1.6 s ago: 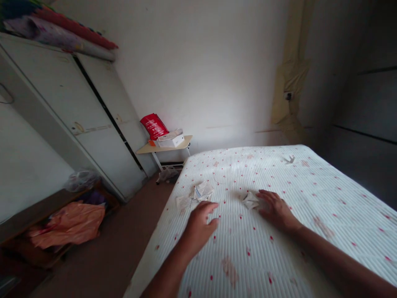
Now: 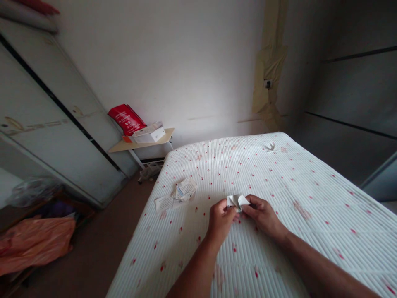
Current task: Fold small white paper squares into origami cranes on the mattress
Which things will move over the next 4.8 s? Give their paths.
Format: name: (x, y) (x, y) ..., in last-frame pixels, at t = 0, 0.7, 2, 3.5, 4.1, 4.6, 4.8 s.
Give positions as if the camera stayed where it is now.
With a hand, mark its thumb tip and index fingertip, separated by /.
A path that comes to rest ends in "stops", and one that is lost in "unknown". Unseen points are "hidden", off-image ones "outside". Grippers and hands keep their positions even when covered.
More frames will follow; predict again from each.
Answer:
left hand: (236, 208)/(237, 210) (238, 209)/(238, 214) (238, 208)/(239, 212) (237, 208)/(236, 211) (236, 209)/(238, 209) (243, 212)/(241, 206) (243, 213)/(242, 203)

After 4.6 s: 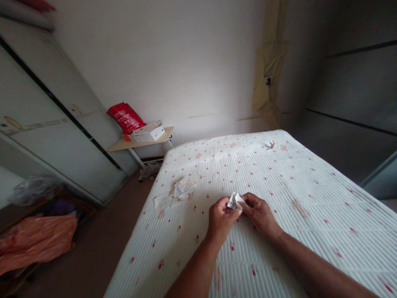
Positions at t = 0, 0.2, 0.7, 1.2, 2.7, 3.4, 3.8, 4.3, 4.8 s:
left hand: (241, 210)/(239, 205) (241, 212)/(240, 202) (233, 206)/(238, 202) (234, 207)/(237, 206) (235, 209)/(233, 205) (234, 212)/(235, 208) (235, 213)/(232, 201) (234, 210)/(233, 207) (231, 211)/(234, 211)

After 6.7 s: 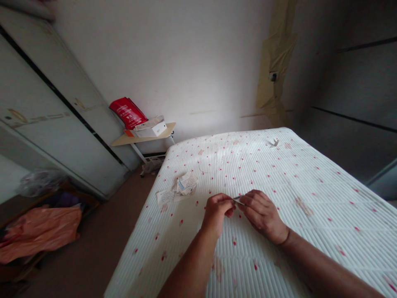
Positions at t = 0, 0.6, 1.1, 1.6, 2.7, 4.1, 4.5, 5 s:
small white folded paper: (238, 200) (239, 202) (241, 202) (243, 207) (234, 194) (236, 199) (235, 201) (231, 199)
left hand: (233, 203)/(234, 205) (232, 204)/(232, 207) (235, 208)/(237, 205) (240, 209)/(238, 213) (237, 200)/(237, 199) (240, 201)/(243, 207) (242, 206)/(241, 209) (232, 199)/(231, 201)
right hand: (244, 209)/(236, 210) (244, 212)/(236, 215) (243, 204)/(241, 202) (242, 200)/(242, 202) (247, 201)/(251, 195) (244, 201)/(242, 203) (241, 202)/(241, 206) (243, 204)/(242, 198)

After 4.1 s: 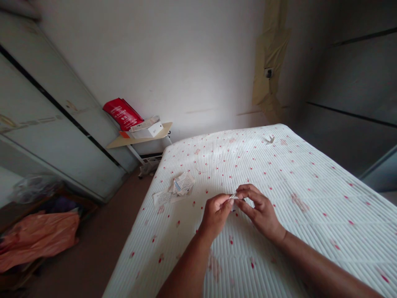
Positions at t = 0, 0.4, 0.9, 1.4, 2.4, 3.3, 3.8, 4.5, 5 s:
left hand: (235, 200)/(239, 205) (237, 205)/(237, 208) (228, 198)/(227, 200) (228, 197)/(229, 200) (232, 201)/(228, 209) (233, 203)/(231, 199) (231, 199)/(228, 200) (232, 202)/(232, 194) (235, 206)/(237, 197)
right hand: (239, 200)/(237, 202) (237, 201)/(237, 205) (238, 203)/(238, 197) (237, 201)/(239, 201) (235, 205)/(238, 210) (234, 201)/(240, 207) (234, 201)/(240, 207) (239, 199)/(238, 191) (236, 202)/(237, 199)

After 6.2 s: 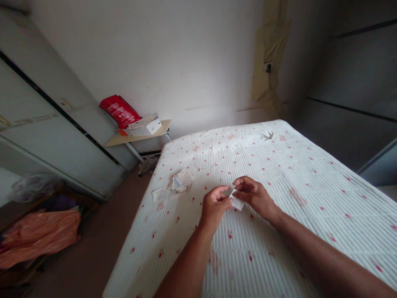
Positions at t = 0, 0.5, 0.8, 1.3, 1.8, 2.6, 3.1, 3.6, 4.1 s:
left hand: (232, 199)/(230, 189) (227, 199)/(228, 196) (225, 201)/(226, 202) (225, 206)/(230, 207) (230, 220)/(237, 211) stops
right hand: (234, 193)/(235, 188) (236, 196)/(232, 194) (236, 197)/(233, 196) (239, 207)/(236, 210) (244, 193)/(239, 192) (237, 194)/(235, 195) (241, 200)/(241, 196) (244, 198)/(240, 195) (239, 192)/(236, 191)

